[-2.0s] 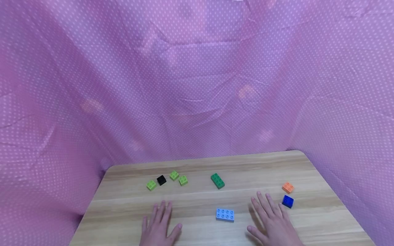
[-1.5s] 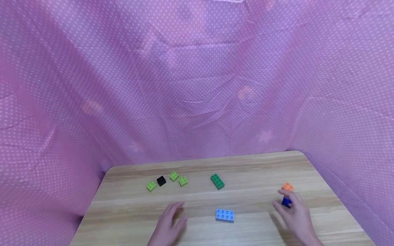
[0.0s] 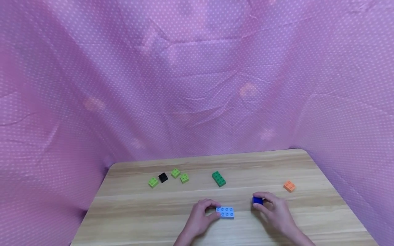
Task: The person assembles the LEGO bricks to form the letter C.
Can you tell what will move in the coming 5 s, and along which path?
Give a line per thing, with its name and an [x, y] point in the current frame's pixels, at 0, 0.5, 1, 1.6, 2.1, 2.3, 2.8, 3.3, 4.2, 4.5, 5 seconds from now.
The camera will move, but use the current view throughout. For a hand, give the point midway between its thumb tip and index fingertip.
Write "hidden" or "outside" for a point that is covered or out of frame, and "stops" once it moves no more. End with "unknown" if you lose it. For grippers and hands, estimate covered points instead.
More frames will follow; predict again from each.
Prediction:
dark blue 2x2 brick: [257, 200] [238, 211] [234, 211] [233, 208] [232, 208] [233, 208] [237, 212] stops
lime green 2x2 brick: [153, 182] [153, 182] [153, 182] [153, 182] [153, 182] [153, 182] [153, 182] [154, 185] [219, 207] [222, 211] [222, 212]
left hand: [218, 209] [219, 208] [219, 209] [218, 208] [214, 205] [195, 195] [150, 183] [153, 184] [217, 206] [221, 210] [221, 211]
right hand: [251, 200] [231, 209] [226, 210] [225, 208] [225, 208] [225, 209] [229, 212] stops

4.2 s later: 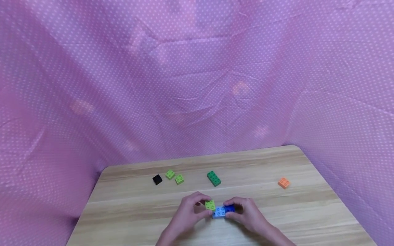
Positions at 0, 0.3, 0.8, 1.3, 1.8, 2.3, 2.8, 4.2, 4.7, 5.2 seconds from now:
light blue 2x4 brick: [220, 213] [222, 212] [221, 212] [221, 211] [220, 210] [221, 211] [221, 212] [212, 200] stops
dark blue 2x2 brick: [229, 209] [230, 209] [231, 209] [229, 208] [229, 208] [230, 209] [230, 208] [220, 195] stops
lime green 2x2 brick: [179, 179] [179, 179] [179, 179] [179, 179] [179, 179] [179, 179] [180, 178] [204, 196] stops
left hand: [209, 205] [213, 209] [213, 210] [213, 209] [204, 201] [177, 178] [177, 177] [203, 195] stops
right hand: [221, 209] [222, 210] [222, 210] [221, 208] [221, 208] [222, 209] [221, 209] [213, 196] stops

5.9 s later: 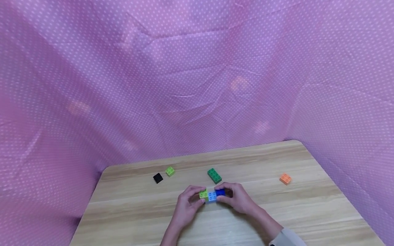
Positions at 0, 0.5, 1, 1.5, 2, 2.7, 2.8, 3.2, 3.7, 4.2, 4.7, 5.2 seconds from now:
black 2x2 brick: [158, 178] [158, 178] [158, 178] [158, 178] [158, 178] [158, 178] [157, 178] [157, 179] [158, 178] [163, 177] [171, 178] [186, 183]
left hand: [202, 194] [203, 194] [189, 187] [154, 177] [151, 175] [155, 178] [155, 178] [155, 178] [156, 178] [161, 176] [170, 178] [184, 182]

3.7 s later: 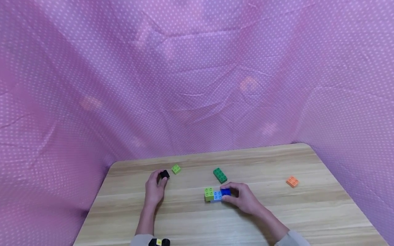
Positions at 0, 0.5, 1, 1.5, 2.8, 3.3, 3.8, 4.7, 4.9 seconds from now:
black 2x2 brick: [164, 174] [170, 173] [178, 175] [192, 180] [207, 189] stops
left hand: [162, 174] [168, 172] [176, 174] [189, 179] [206, 187] [207, 188] [208, 189] [199, 185] [190, 180]

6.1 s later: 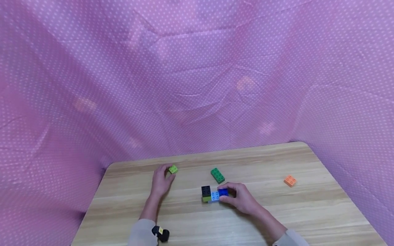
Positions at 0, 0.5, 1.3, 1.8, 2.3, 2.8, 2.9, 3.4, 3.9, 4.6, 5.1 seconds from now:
lime green 2x2 brick: [173, 169] [179, 171] [201, 180] [205, 186] stops
left hand: [171, 170] [177, 171] [199, 180] [203, 186] stops
right hand: [215, 194] [215, 193] [215, 193] [215, 193] [215, 193] [215, 193] [216, 193] [216, 191] [220, 172] [216, 174] [219, 176]

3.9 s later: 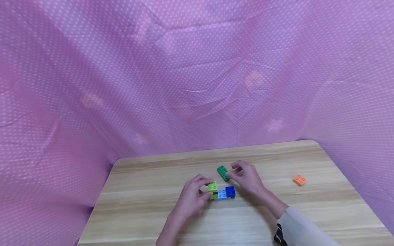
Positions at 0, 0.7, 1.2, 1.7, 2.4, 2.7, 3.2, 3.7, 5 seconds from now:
dark green 2x4 brick: [223, 173] [225, 172] [229, 174] [221, 182] [219, 184] [219, 184] [218, 185] [218, 184] [222, 183]
right hand: [226, 170] [222, 172] [225, 173] [221, 180] [218, 183] [218, 183] [218, 184] [218, 183] [294, 175]

